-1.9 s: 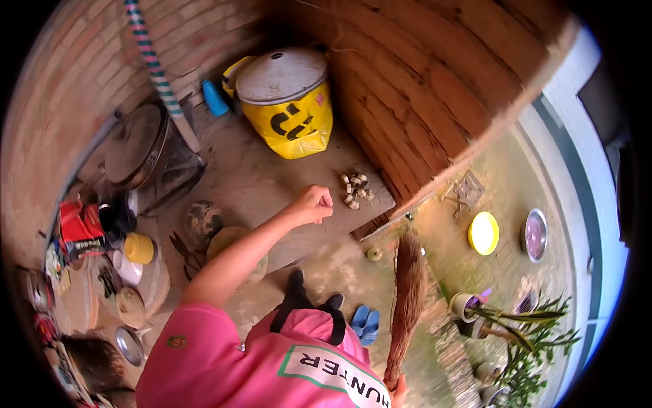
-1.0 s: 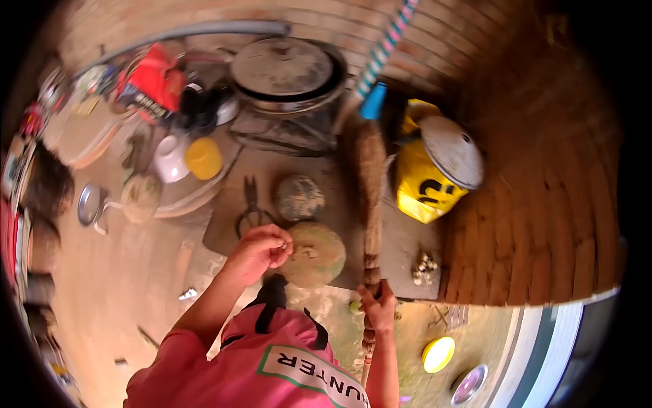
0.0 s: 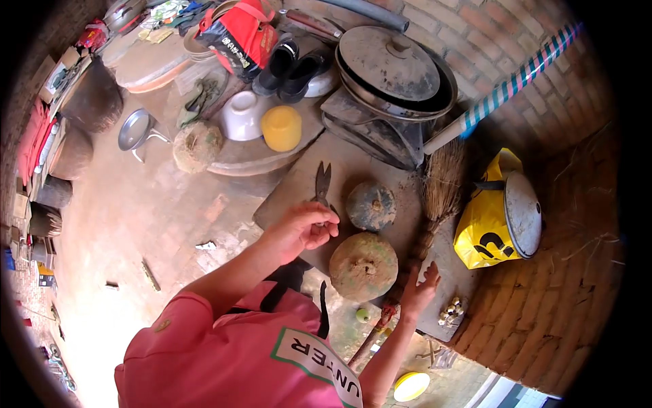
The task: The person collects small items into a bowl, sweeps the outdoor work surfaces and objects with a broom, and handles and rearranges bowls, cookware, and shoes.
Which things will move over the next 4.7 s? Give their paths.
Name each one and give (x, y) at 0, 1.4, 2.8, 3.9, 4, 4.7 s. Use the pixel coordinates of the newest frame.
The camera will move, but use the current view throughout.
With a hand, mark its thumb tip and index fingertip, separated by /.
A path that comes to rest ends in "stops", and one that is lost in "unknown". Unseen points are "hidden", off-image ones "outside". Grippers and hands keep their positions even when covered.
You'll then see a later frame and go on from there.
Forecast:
white bowl: (244, 115) (234, 110) (268, 105) (290, 248) (312, 263) (394, 292)
left hand: (327, 213)/(335, 221) (182, 165)/(192, 165) (180, 179)/(187, 184) (245, 204)/(275, 193) (267, 237)/(285, 232) (370, 298)/(372, 281)
right hand: (415, 270)/(434, 262) (228, 116)/(240, 89) (269, 105)/(269, 94) (300, 272)/(308, 245) (330, 287)/(338, 268) (452, 302)/(464, 302)

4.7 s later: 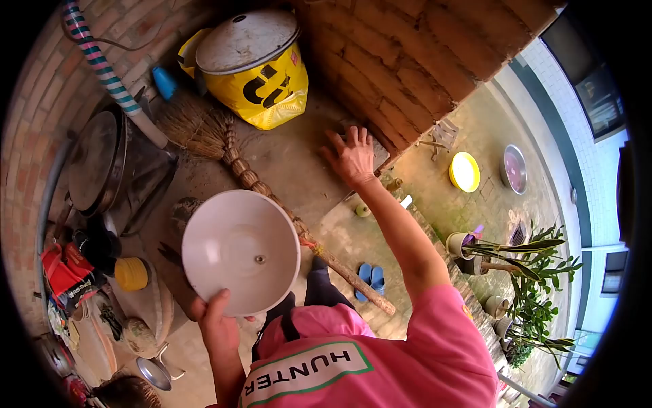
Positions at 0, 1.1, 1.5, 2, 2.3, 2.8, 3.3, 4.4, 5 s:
straw hand broom: (255, 184) (255, 184) (255, 184) (251, 171) (274, 188) (399, 279) (381, 139) (420, 220) (457, 220)
white bowl: (241, 252) (286, 209) (224, 266) (185, 312) (173, 332) (161, 338) (180, 348) (189, 348) (247, 358)
bunch of small pale pieces: (351, 141) (278, 220) (231, 264) (198, 299) (184, 314) (173, 321) (188, 335) (189, 336) (245, 343)
left hand: (222, 291)/(216, 276) (266, 250)/(267, 238) (220, 310)/(212, 301) (200, 344)/(195, 336) (184, 351)/(181, 341) (169, 351)/(167, 340) (189, 366)/(186, 356) (184, 363)/(181, 356) (236, 373)/(230, 363)
right hand: (328, 148)/(333, 132) (277, 215)/(279, 203) (282, 196)/(287, 185) (259, 195)/(274, 181) (303, 230)/(307, 201) (418, 362)/(439, 330) (407, 182)/(412, 146) (452, 270)/(454, 236) (479, 272)/(486, 236)

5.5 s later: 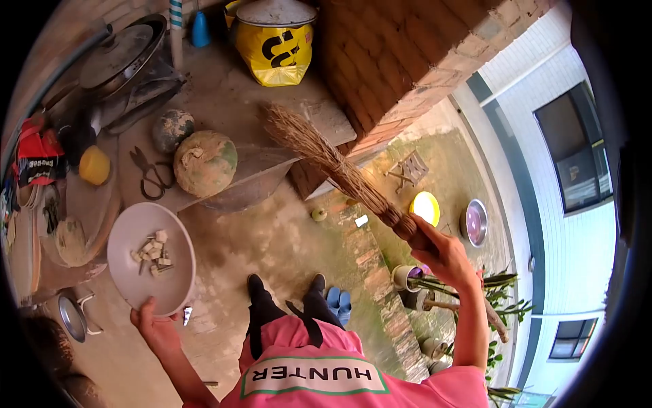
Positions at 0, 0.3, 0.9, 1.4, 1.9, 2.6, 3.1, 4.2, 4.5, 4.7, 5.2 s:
straw hand broom: (372, 199) (392, 140) (409, 187) (364, 291) (364, 265) (352, 250) (323, 259) (314, 248) (305, 248) stops
white bowl: (151, 259) (166, 302) (197, 360) (200, 344) (332, 121) (323, 103) stops
bunch of small pale pieces: (153, 253) (167, 293) (194, 348) (196, 330) (326, 123) (318, 106) stops
large tan-green pumpkin: (205, 163) (205, 163) (205, 163) (205, 163) (205, 163) (205, 163) (205, 163) (208, 165) (177, 184) (139, 193) (126, 197)
left hand: (144, 299)/(142, 293) (178, 346)/(173, 338) (210, 393)/(206, 385) (199, 384)/(189, 369) (317, 144)/(318, 143) (316, 118)/(316, 119) (236, 135)/(227, 124) (187, 169)/(187, 157) (154, 191)/(157, 179) (119, 192)/(120, 185) (105, 200)/(100, 192)
right hand: (416, 256)/(418, 215) (417, 178)/(418, 148) (442, 225)/(443, 192) (418, 306)/(411, 278) (385, 276)/(371, 257) (386, 260)/(371, 244) (356, 269)/(341, 252) (361, 271)/(351, 248) stops

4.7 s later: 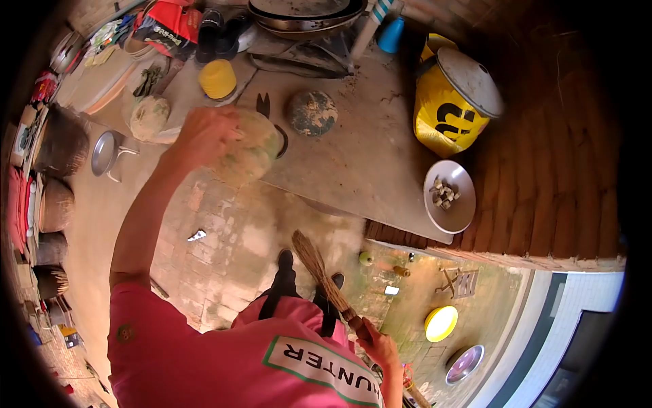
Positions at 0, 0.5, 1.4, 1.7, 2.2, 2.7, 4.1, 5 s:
straw hand broom: (336, 298) (338, 299) (378, 318) (447, 256) (407, 198) (415, 180) (408, 140) (419, 113)
large tan-green pumpkin: (242, 147) (228, 133) stops
small dark green pumpkin: (312, 113) (312, 113) (314, 114) (299, 134) (313, 158) stops
left hand: (225, 136)/(230, 131) (206, 123)/(207, 113) (326, 130)/(304, 81) (311, 160)/(279, 104) (322, 187)/(313, 120) (307, 78)/(305, 84) (288, 61)/(289, 61) (284, 69)/(290, 71)
right hand: (358, 342)/(366, 319) (357, 343)/(366, 321) (419, 399)/(423, 373) (434, 373)/(443, 348) (396, 329)/(413, 299) (395, 301)/(407, 280) (391, 232)/(413, 211) (424, 180)/(437, 165)

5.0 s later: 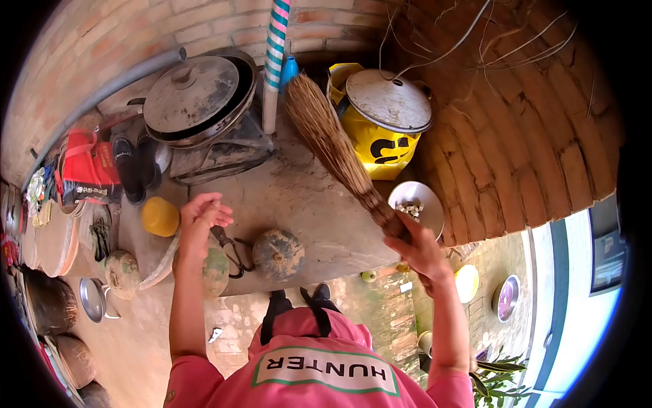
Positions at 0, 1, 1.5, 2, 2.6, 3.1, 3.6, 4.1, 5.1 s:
straw hand broom: (357, 178) (350, 193) (343, 223) (363, 217) (361, 221) (427, 285) (353, 316) (353, 323) (361, 294)
small dark green pumpkin: (278, 254) (278, 254) (282, 252) (280, 268) (238, 355) (211, 355) (245, 305) (327, 189) (309, 187)
left hand: (216, 201)/(222, 197) (214, 258)/(220, 248) (302, 276)/(269, 232) (300, 285)/(260, 252) (263, 374)/(213, 344) (234, 382)/(176, 340) (265, 336)/(207, 265) (338, 203)/(311, 155) (218, 294)/(180, 253)
right hand: (388, 242)/(393, 216) (423, 274)/(418, 249) (393, 277)/(395, 247) (399, 259)/(406, 240) (401, 266)/(405, 240) (433, 305)/(441, 276) (413, 359)/(418, 333) (409, 351)/(411, 331) (402, 361)/(409, 335)

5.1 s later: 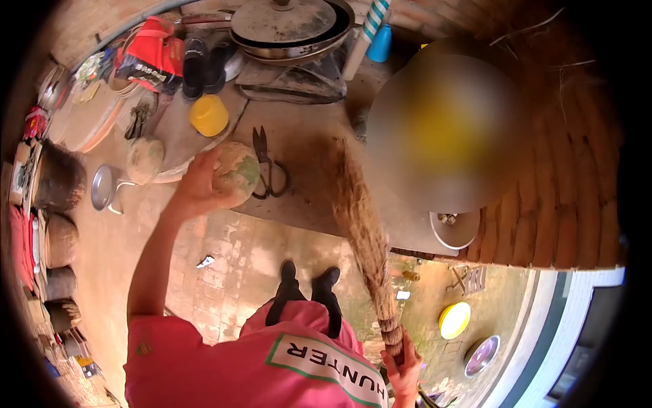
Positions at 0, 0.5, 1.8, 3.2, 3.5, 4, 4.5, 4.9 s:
straw hand broom: (375, 265) (354, 275) (427, 292) (300, 286) (326, 285) (379, 306) (399, 307) (392, 295)
large tan-green pumpkin: (230, 173) (229, 174) (380, 178) (396, 176) stops
flat pale tan pumpkin: (145, 160) (145, 160) (145, 160) (146, 168) (188, 161) (382, 130) (407, 135) (408, 134)
left hand: (237, 200)/(217, 146) (211, 169)/(202, 165) (372, 157)/(359, 157) (133, 153)/(131, 161) (166, 145)/(159, 158) (398, 114)/(384, 119) (432, 125)/(412, 120) (266, 175)/(253, 175)
right hand: (383, 354)/(402, 329) (365, 363)/(388, 342) (374, 394)/(396, 376) (327, 379)/(345, 354) (343, 382)/(363, 358) (360, 405)/(370, 388) (364, 404)/(375, 389) (367, 392)/(381, 372)

